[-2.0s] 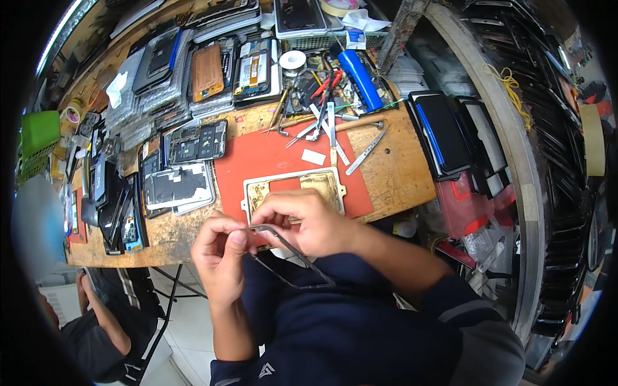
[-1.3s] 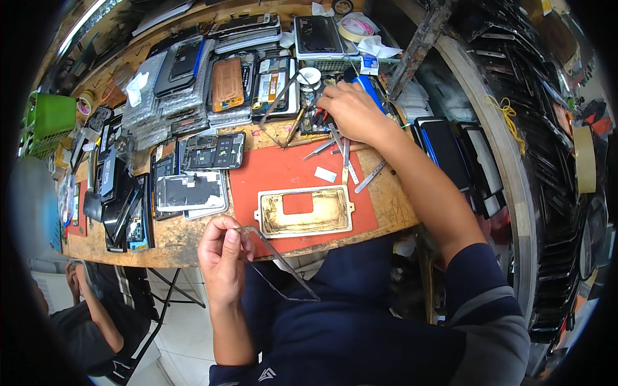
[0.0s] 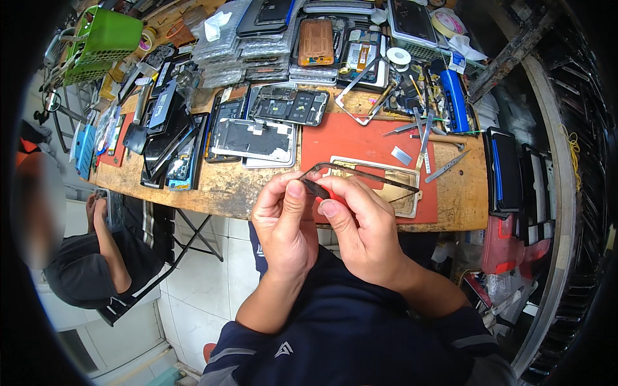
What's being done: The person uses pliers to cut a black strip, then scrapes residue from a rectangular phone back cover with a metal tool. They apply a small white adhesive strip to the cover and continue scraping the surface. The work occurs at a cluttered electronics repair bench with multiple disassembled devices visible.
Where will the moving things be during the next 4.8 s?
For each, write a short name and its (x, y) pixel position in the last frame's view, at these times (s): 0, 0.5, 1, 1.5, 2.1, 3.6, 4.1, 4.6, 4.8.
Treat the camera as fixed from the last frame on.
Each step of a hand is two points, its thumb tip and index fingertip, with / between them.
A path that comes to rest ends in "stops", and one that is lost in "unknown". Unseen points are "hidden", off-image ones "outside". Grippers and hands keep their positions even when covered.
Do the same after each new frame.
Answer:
thin black phone bezel frame: (359, 185) (360, 197) (361, 188) (368, 211) (371, 188) (362, 210) (352, 151) (313, 103) (299, 120)
red-handled cutting pliers: (323, 196) (323, 200) (329, 201) (328, 222) (328, 200) (332, 225) (332, 229) (378, 218) (360, 220)
left hand: (288, 187)/(296, 174) (297, 190)/(300, 180) (305, 191)/(309, 179) (299, 196)/(310, 188) (299, 188)/(306, 176) (306, 200)/(306, 193) (295, 204)/(295, 196) (277, 180)/(244, 138) (282, 187)/(257, 150)
right hand: (320, 205)/(317, 180) (320, 208)/(316, 186) (334, 207)/(312, 195) (336, 210)/(301, 219) (328, 209)/(311, 192) (334, 215)/(303, 216) (334, 220)/(301, 217) (354, 218)/(361, 194) (336, 226)/(347, 196)

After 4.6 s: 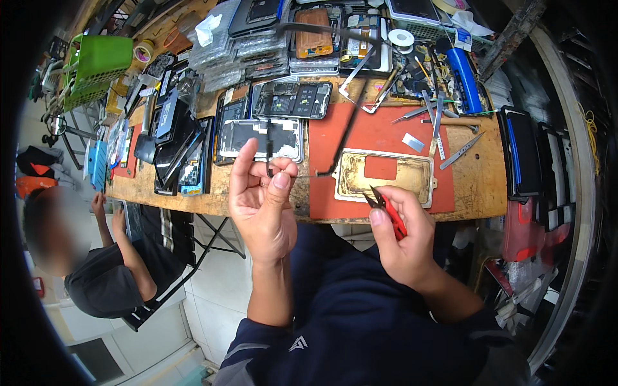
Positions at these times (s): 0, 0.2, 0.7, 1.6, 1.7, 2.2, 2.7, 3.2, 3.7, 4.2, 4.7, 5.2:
thin black phone bezel frame: (314, 96) (300, 116) (295, 106) (329, 184) (337, 199) (337, 209) (287, 102) (320, 107) (307, 104) (304, 100) (300, 99) (324, 117)
red-handled cutting pliers: (388, 212) (367, 217) (348, 213) (338, 201) (337, 204) (344, 212) (362, 213) (345, 204) (336, 207) (335, 201) (333, 199) (330, 204)
left hand: (284, 179)/(247, 140) (289, 185)/(261, 150) (299, 199)/(272, 177) (314, 206)/(286, 197) (314, 207)/(287, 200) (316, 205)/(285, 200) (292, 193)/(275, 177) (304, 197)/(281, 182) (302, 197)/(281, 183) (304, 200)/(282, 184) (304, 199)/(280, 184) (305, 203)/(279, 193)
right hand: (366, 212)/(371, 187) (347, 222)/(355, 190) (335, 215)/(337, 192) (330, 210)/(340, 186) (329, 211)/(336, 188) (330, 209)/(337, 191) (341, 218)/(352, 187) (342, 213)/(343, 193) (337, 222)/(336, 195) (346, 221)/(343, 193) (346, 219)/(340, 191) (342, 221)/(338, 199)

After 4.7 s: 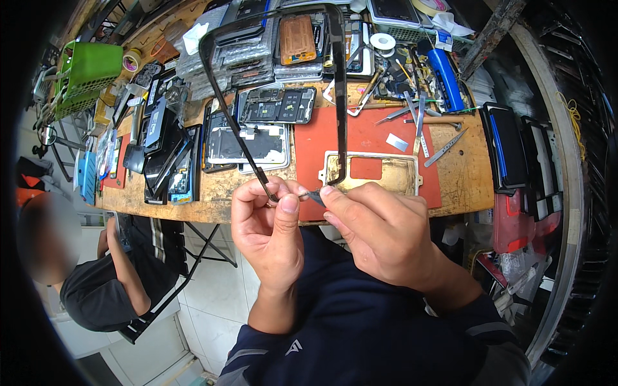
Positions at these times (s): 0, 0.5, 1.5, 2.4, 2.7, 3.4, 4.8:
thin black phone bezel frame: (286, 104) (309, 121) (359, 234) (351, 242) (353, 241) (353, 239) (334, 257)
red-handled cutting pliers: (321, 200) (318, 205) (319, 195) (322, 220) stops
left hand: (293, 200)/(269, 187) (294, 205)/(268, 196) (305, 195)/(288, 213) (304, 209)/(286, 231) (305, 208)/(288, 229) (306, 208)/(287, 230) (300, 209)/(300, 204)
right hand: (335, 219)/(327, 191) (331, 221)/(325, 199) (321, 211)/(315, 186) (333, 215)/(310, 209) (332, 214)/(311, 204) (330, 213)/(311, 207) (333, 220)/(318, 215)

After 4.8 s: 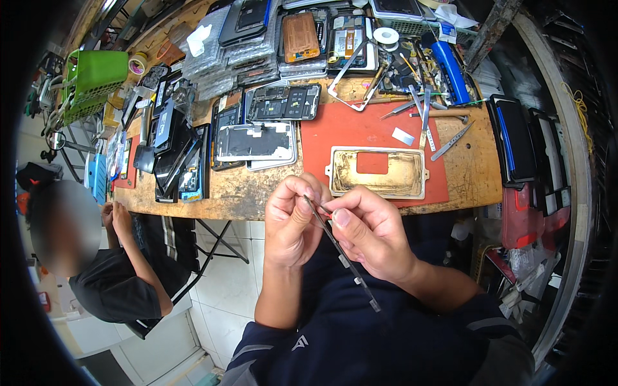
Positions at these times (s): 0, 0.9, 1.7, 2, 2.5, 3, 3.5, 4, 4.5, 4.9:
thin black phone bezel frame: (340, 251) (306, 158) (380, 175) (377, 175) (377, 177) (377, 177) (364, 180) (365, 172) stops
red-handled cutting pliers: (328, 213) (444, 89) (436, 84) stops
stained beige rectangular phone mold: (378, 173) (378, 173) (378, 173) (378, 173) (378, 173) (378, 173) (364, 180) (366, 172) stops
small silver razor blade: (403, 136) (403, 136) (403, 136) (403, 136) (403, 136) (400, 136) (432, 116) (339, 163) (330, 163) hidden
left hand: (306, 204)/(306, 199) (284, 163)/(286, 161) (263, 200)/(273, 212) (316, 187)/(320, 172) (392, 209)/(392, 159) (385, 213)/(384, 153) (353, 211)/(344, 157) (320, 210)/(318, 196) (340, 214)/(334, 195) (338, 214)/(332, 196)
right hand: (338, 215)/(323, 210) (440, 80)/(447, 67) (417, 156)/(415, 158) (413, 155)/(414, 154) (437, 128)/(433, 124) (407, 138)/(411, 130) (438, 119)/(440, 113) (348, 167)/(344, 161) (337, 166)/(331, 160) (334, 171)/(328, 164)

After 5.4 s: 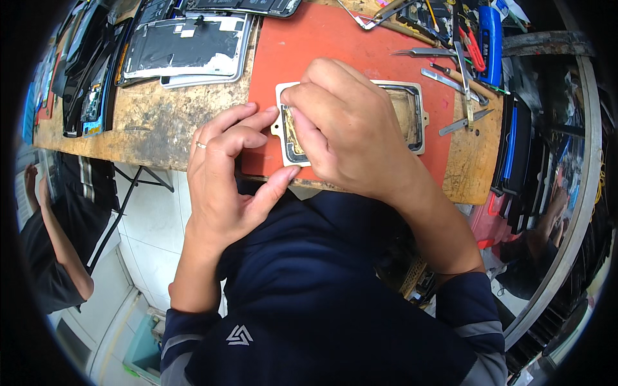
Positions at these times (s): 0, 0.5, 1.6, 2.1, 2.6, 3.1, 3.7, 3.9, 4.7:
small silver razor blade: hidden hidden hidden hidden (294, 127) (295, 131) (299, 119) (299, 121) (295, 161)
left hand: (292, 167)/(261, 137) (290, 167)/(253, 133) (289, 175)/(273, 160) (292, 171)/(263, 130) (292, 169)/(262, 122) (292, 170)/(265, 115) stops
right hand: (302, 116)/(291, 100) (304, 152)/(293, 134) (301, 109)/(295, 94) (314, 130)/(303, 118) (304, 134)/(298, 122) (305, 139)/(300, 127) (305, 128)/(303, 117) (305, 124)/(297, 114) (306, 159)/(300, 151)

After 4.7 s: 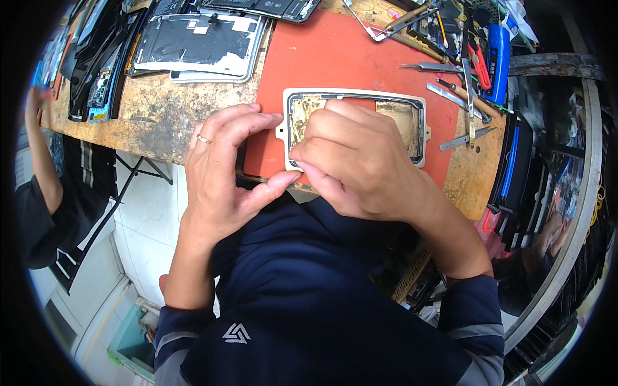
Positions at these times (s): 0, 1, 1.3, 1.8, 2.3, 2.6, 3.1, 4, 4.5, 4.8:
thin black phone bezel frame: (355, 129) (355, 129) (355, 129) (355, 129) (355, 129) (355, 129) (355, 142) (342, 173) stops
stained beige rectangular phone mold: (354, 129) (354, 129) (354, 129) (354, 129) (354, 129) (354, 129) (354, 142) (342, 174) stops
small silver razor blade: (297, 165) hidden hidden hidden hidden (343, 168) (341, 145) (337, 108) (336, 108) (320, 107)
left hand: (292, 174)/(270, 117) (292, 174)/(271, 116) (291, 175)/(271, 117) (290, 176)/(276, 123) (324, 247)/(300, 235) (309, 224)/(287, 204) (307, 176)/(277, 111) (317, 250)/(315, 171) (313, 241)/(316, 172) (318, 239)/(315, 169)
right hand: (308, 164)/(302, 156) (308, 150)/(302, 138) (307, 158)/(302, 149) (310, 178)/(310, 166) (347, 166)/(335, 156) (362, 175)/(355, 163) (414, 142)/(416, 133) (337, 110)/(337, 100) (337, 113)/(335, 100) (327, 122)/(328, 107)

